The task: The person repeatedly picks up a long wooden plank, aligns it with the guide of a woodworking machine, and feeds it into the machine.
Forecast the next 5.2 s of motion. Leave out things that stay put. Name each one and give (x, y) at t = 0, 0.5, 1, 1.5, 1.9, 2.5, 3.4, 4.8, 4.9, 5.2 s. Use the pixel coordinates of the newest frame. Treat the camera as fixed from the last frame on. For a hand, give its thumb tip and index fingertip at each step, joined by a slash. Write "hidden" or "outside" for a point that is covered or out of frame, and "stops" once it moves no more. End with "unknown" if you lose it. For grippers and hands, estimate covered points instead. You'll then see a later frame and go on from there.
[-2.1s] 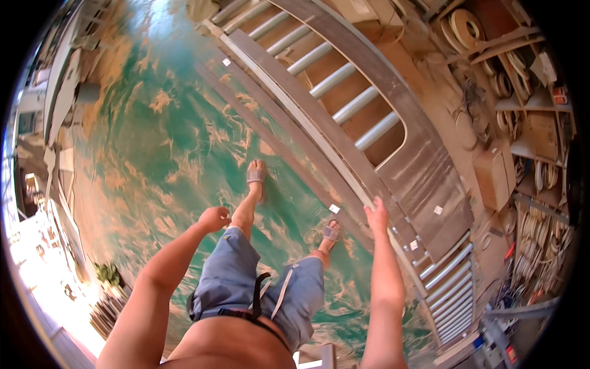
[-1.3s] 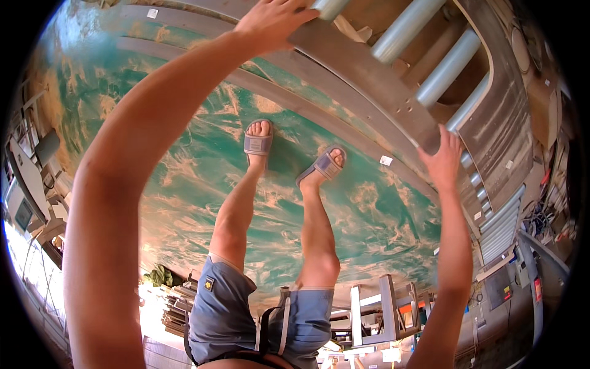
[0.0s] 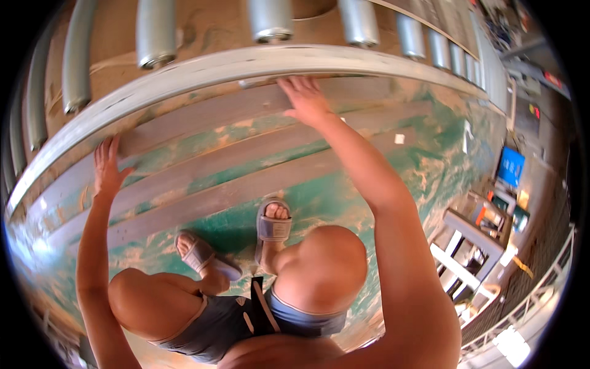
long brown wooden plank: (235, 150) (235, 150) (235, 150) (229, 159) (216, 160) (196, 203) (199, 210) (411, 256) (420, 248) (462, 213)
long brown wooden plank: (221, 111) (233, 141) (249, 183) (221, 204) (221, 204) (188, 206) (189, 210) hidden hidden hidden
long brown wooden plank: (235, 191) (235, 191) (235, 191) (235, 191) (235, 191) (178, 211) (181, 211) hidden hidden hidden
left hand: (127, 169)/(117, 136) (130, 191)/(121, 162) (179, 223)/(173, 196) (170, 220)/(158, 195) (142, 214)/(132, 190) (146, 241)/(142, 226) (140, 258)/(127, 247) unknown
right hand: (288, 110)/(285, 79) (306, 134)/(296, 105) (339, 164)/(333, 140) (323, 167)/(320, 142) (314, 145)/(310, 123) (319, 183)/(311, 161) (320, 175)/(306, 160) (489, 292)/(512, 273) (492, 289)/(513, 269) (500, 279)/(514, 257)

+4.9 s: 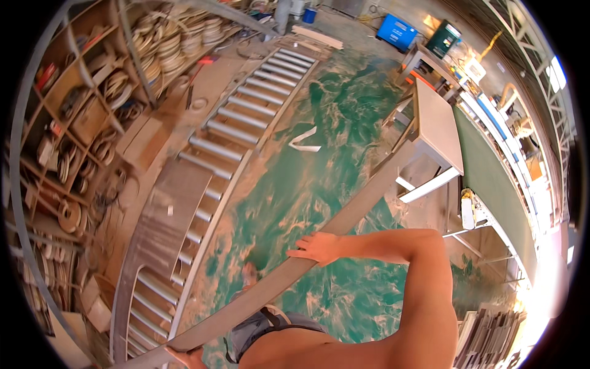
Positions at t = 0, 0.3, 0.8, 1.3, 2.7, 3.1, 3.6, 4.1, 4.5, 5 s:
long brown wooden plank: (272, 285) (297, 226) (351, 157) (378, 110) (421, 78) (425, 80) (426, 65) (440, 86) (439, 109) (457, 121)
left hand: (166, 348)/(173, 337) (194, 236)/(209, 235) (293, 107)/(299, 119) (361, 68)/(362, 80) (417, 72)/(418, 79) (422, 79)/(423, 88) (424, 76)/(422, 80) (435, 78)/(433, 79) (439, 92)/(437, 95) (463, 120)/(462, 123)
right hand: (319, 263)/(290, 255) (376, 207)/(356, 187) (415, 185)/(411, 163) (410, 142)/(419, 134) (419, 86)/(428, 89) (427, 78)/(434, 80) (426, 78)/(430, 83) (456, 114)/(460, 113) (468, 165)/(473, 166) (465, 135)/(472, 136)

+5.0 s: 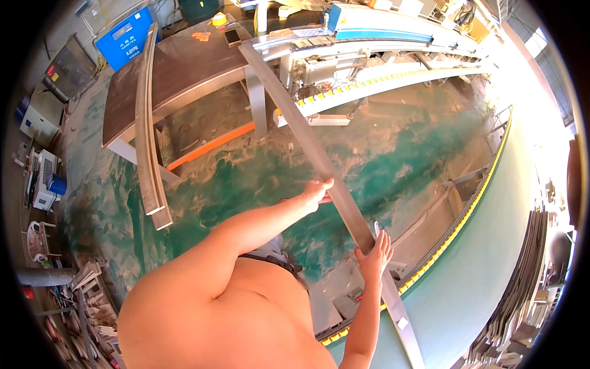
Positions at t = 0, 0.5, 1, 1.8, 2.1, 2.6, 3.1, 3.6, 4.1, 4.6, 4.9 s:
long brown wooden plank: (318, 159) (337, 127) (328, 109) (333, 117) (338, 116) (339, 111) (346, 104) (358, 100) (359, 97) (381, 101) (366, 80)
left hand: (335, 180)/(336, 184) (300, 88)/(298, 91) outside (299, 73)/(301, 81) (301, 74)/(303, 82) (305, 69)/(306, 76) (315, 66)/(318, 73) (326, 66)/(328, 72) (326, 61)/(326, 68) (343, 58)/(345, 64) (343, 57)/(344, 61)
right hand: (360, 251)/(382, 234) (390, 258)/(405, 243) (385, 144)/(392, 135) (309, 74)/(312, 83) (312, 66)/(310, 75) (313, 65)/(311, 76) (322, 62)/(323, 74) (333, 59)/(334, 70) (333, 56)/(333, 68) (348, 54)/(347, 65) (360, 48)/(359, 58)

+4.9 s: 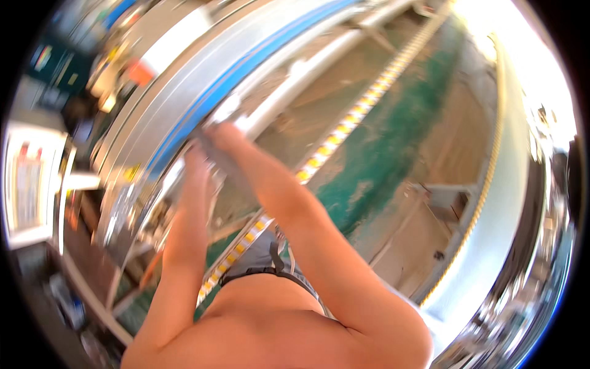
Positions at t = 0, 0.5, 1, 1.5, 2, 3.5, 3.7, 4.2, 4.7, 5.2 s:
long brown wooden plank: (238, 175) (357, 228) (419, 232) (431, 208) (437, 195) (464, 144) (466, 137) (457, 114) (452, 97) (457, 91)
left hand: (196, 139)/(203, 139) (342, 180)/(346, 163) (396, 223)/(421, 209) (411, 195)/(431, 183) (420, 182)/(439, 172) (443, 116)/(457, 108) (447, 112)/(459, 104) (455, 111)/(463, 102) (461, 103)/(468, 96) (462, 93)/(468, 87)
right hand: (201, 133)/(213, 138) (439, 283)/(427, 285) (408, 284)/(423, 287) (425, 263)/(440, 262) (437, 244)/(451, 245) (467, 185)/(476, 185) (470, 178)/(478, 178) unknown

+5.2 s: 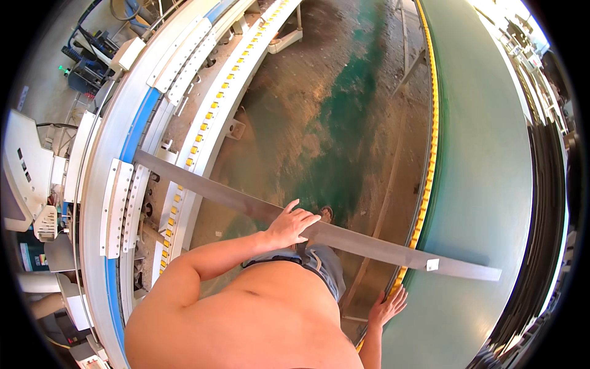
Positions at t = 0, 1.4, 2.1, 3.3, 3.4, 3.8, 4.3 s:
long brown wooden plank: (309, 228) (307, 126) (329, 90) (393, 57) (395, 56) (396, 45) hidden
left hand: (305, 240)/(319, 218) (351, 151)/(363, 127) (362, 110)/(371, 91) (358, 50)/(366, 37) (358, 47)/(366, 34) (355, 33)/(364, 22) (382, 91)/(389, 85)
right hand: (385, 292)/(403, 286) (426, 203)/(441, 196) (433, 184)/(447, 177) (427, 149)/(447, 146) (424, 152)/(444, 151) (371, 191)/(396, 204) (276, 227)/(268, 247)

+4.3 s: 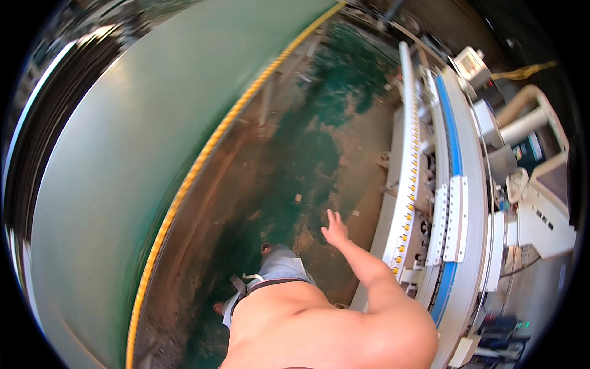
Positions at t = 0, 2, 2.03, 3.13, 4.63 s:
long brown wooden plank: hidden (419, 36) (419, 36) (422, 36) (400, 57)
left hand: (199, 350)/(189, 355) (361, 37)/(359, 36) (364, 36)/(362, 36) (395, 37)/(395, 40) (408, 59)/(404, 61)
right hand: (324, 229)/(332, 210) (364, 92)/(363, 96) (365, 89)/(365, 93) (398, 41)/(401, 47) (363, 37)/(361, 39)

